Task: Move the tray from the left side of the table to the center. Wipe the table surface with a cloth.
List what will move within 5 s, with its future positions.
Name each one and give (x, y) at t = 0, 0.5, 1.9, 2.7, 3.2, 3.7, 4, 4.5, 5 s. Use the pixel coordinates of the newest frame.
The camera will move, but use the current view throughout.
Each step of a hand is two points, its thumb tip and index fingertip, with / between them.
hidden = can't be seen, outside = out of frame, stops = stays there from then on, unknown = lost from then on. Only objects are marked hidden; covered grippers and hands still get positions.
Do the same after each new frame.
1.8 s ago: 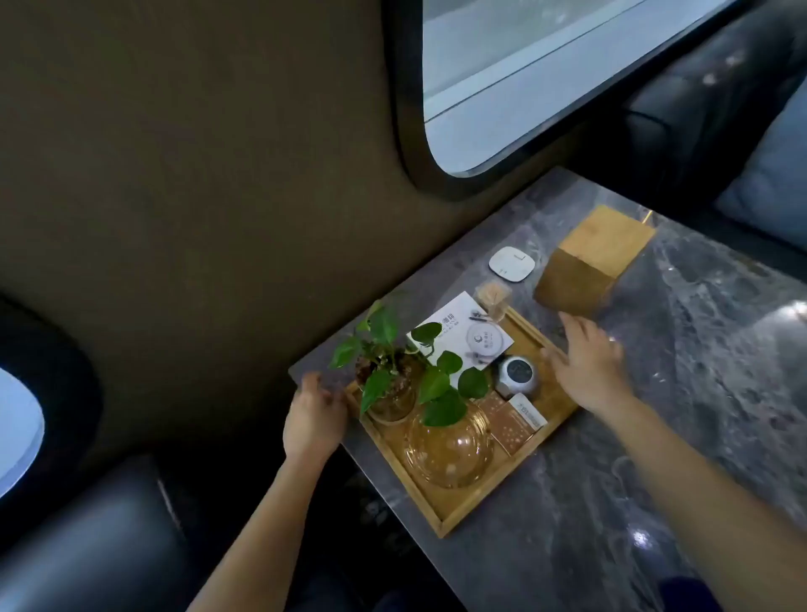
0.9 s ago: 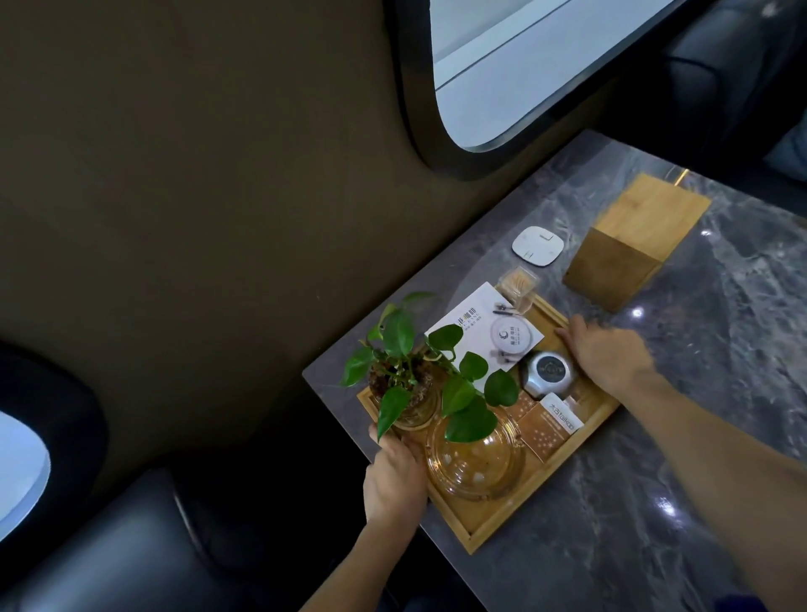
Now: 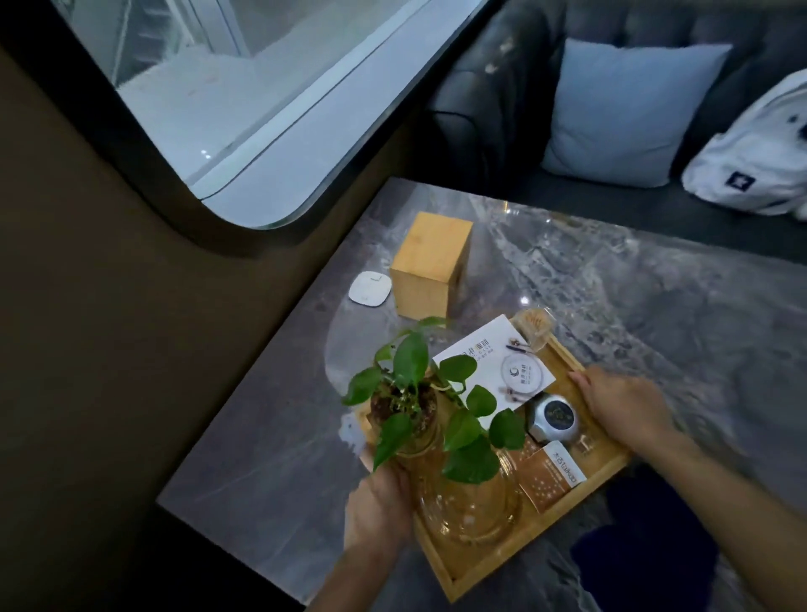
wooden tray with plant and small items: (492, 444) (577, 378) (588, 349) stops
purple cloth: (647, 545) (647, 545) (647, 545) (617, 540) (492, 456) (396, 439) (383, 434) (390, 451) (403, 412)
left hand: (394, 471)/(380, 458) (482, 349)/(469, 336) (496, 446)/(472, 399) (486, 487)/(464, 429) (290, 463)/(252, 440) (284, 464)/(249, 445) (284, 465)/(250, 446) (281, 465)/(251, 446) (261, 470)/(246, 448)
right hand: (573, 377)/(596, 386) (684, 352)/(698, 373) (689, 449)/(714, 450) (619, 527)/(646, 486) (474, 459)/(476, 410) (361, 430)/(347, 407) (327, 473)/(323, 415) (370, 455)/(334, 431) (374, 408)/(376, 365)

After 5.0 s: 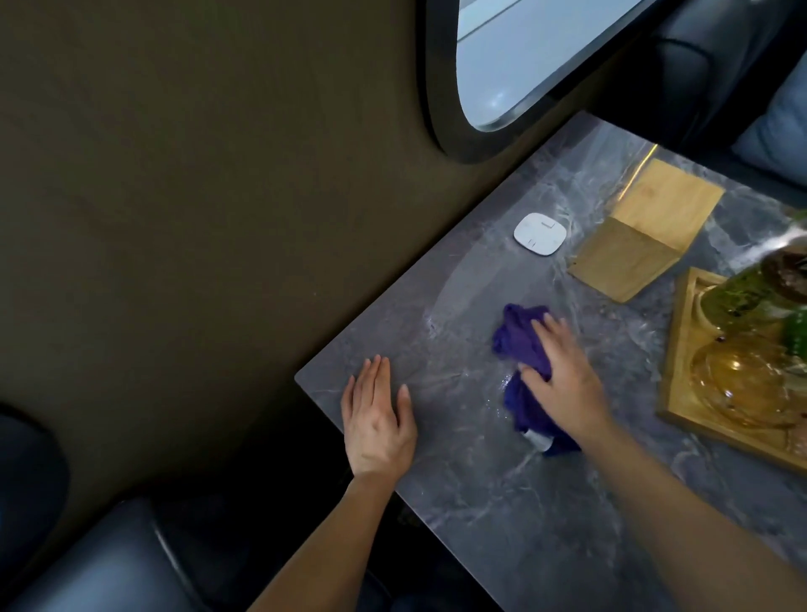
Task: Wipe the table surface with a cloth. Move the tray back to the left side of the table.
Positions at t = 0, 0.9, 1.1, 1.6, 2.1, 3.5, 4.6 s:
wooden tray with plant and small items: (750, 376) (750, 376) (750, 376) (750, 376) (750, 376) (762, 400) outside
purple cloth: (532, 376) (535, 332) (513, 336) (430, 530) (666, 533) (736, 533) (736, 533)
left hand: (401, 387)/(383, 360) (361, 363)/(355, 342) (361, 361)/(356, 342) (378, 356)/(365, 341) (560, 426)/(547, 382) (695, 333)/(662, 326) (744, 303)/(713, 306)
right hand: (520, 364)/(534, 320) (510, 317)/(536, 277) (498, 317)/(518, 282) (436, 538)/(397, 500) (660, 530)/(636, 464) outside outside

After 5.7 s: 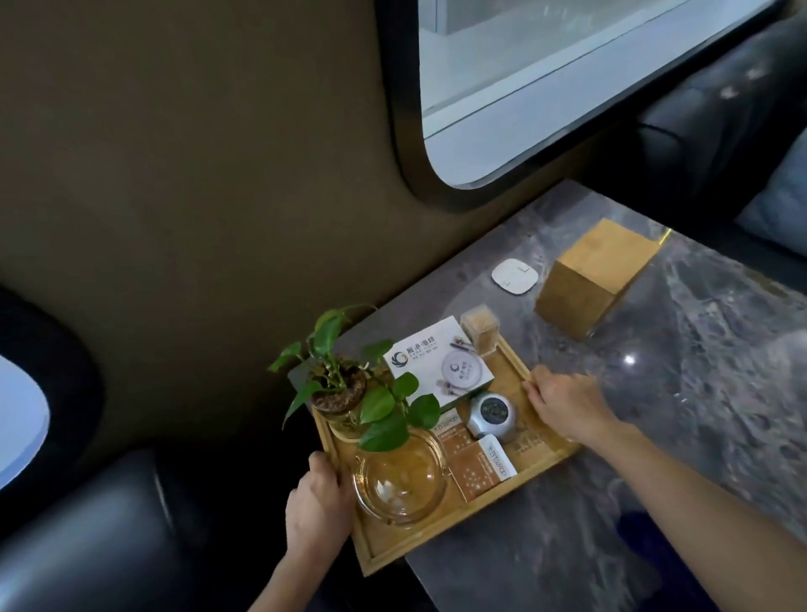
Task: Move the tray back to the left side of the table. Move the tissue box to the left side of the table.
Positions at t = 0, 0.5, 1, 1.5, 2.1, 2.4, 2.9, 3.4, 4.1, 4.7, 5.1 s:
wooden tray with plant and small items: (435, 442) (434, 422) (440, 418) (400, 373) (392, 368) stops
wooden tissue box: (595, 276) (595, 276) (595, 276) (595, 276) (595, 276) (595, 276) (595, 276) (599, 260) (575, 308) (570, 301) (533, 285)
left hand: (346, 460)/(334, 474) (347, 443)/(340, 446) (418, 507)/(326, 447) (392, 461)/(310, 412) (378, 451)/(312, 409) (435, 401)/(395, 351) (593, 301)/(546, 243) (621, 296)/(561, 243) (537, 277)/(547, 287) (577, 292)/(519, 269) (531, 281)/(492, 253)
right hand: (524, 376)/(534, 378) (513, 370)/(527, 373) (534, 447)/(528, 371) (490, 383)/(487, 338) (493, 367)/(491, 334) (514, 350)/(519, 317) (623, 274)/(629, 260) (614, 251)/(638, 236) (553, 262)/(584, 247) (614, 278)/(628, 291) (565, 272)/(570, 277)

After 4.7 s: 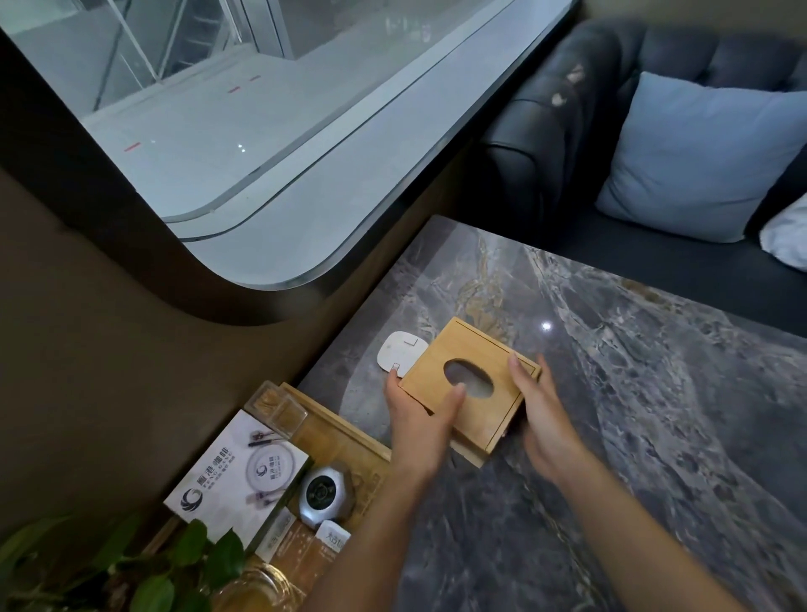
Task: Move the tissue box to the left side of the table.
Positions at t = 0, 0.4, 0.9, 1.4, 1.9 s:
wooden tissue box: (468, 385) (423, 375) (397, 374) (336, 354) (337, 355)
left hand: (470, 384)/(401, 359) (416, 378)/(363, 350) (442, 404)/(356, 363) (361, 376)/(310, 345) (369, 384)/(316, 343)
right hand: (505, 355)/(525, 348) (453, 351)/(461, 347) (436, 373)/(461, 333) (369, 350)/(401, 316) (393, 361)/(412, 331)

